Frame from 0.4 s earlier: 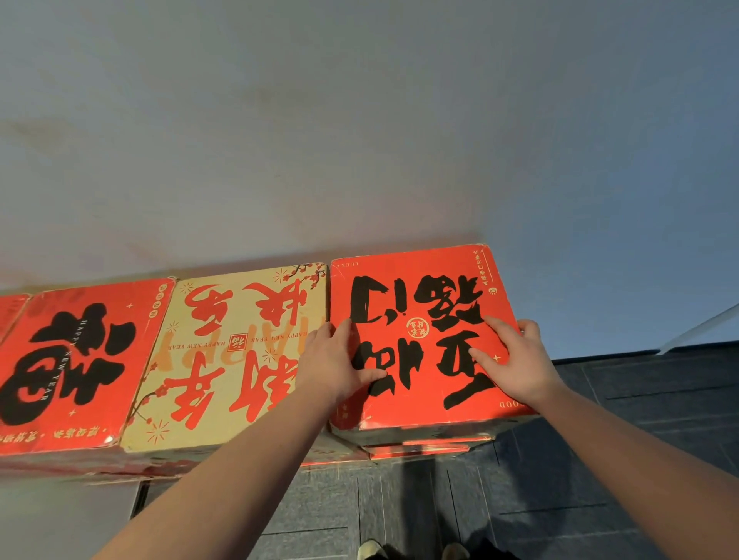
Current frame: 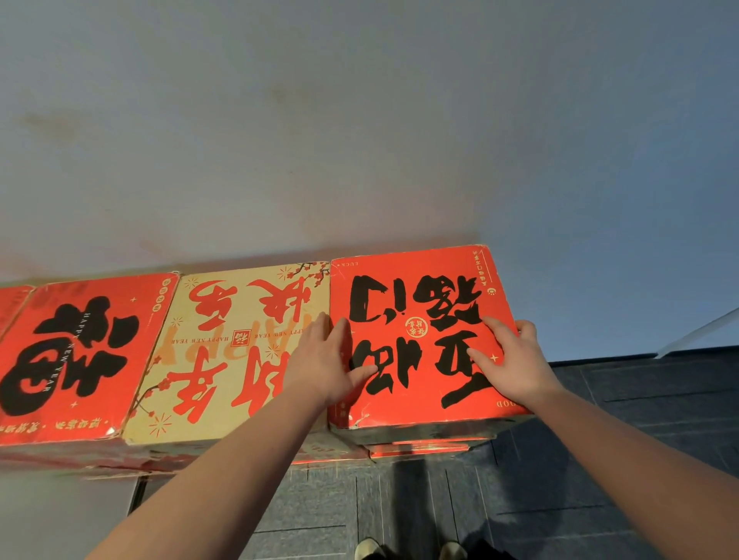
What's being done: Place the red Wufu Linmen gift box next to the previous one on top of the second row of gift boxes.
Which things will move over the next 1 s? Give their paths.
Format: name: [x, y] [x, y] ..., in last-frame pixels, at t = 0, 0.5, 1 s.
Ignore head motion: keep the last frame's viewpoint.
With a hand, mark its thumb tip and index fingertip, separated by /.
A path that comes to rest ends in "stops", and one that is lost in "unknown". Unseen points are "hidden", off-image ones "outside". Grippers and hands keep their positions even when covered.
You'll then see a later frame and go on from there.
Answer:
right hand: [472, 345]/[486, 312] [473, 352]/[486, 315] [501, 359]/[500, 331]

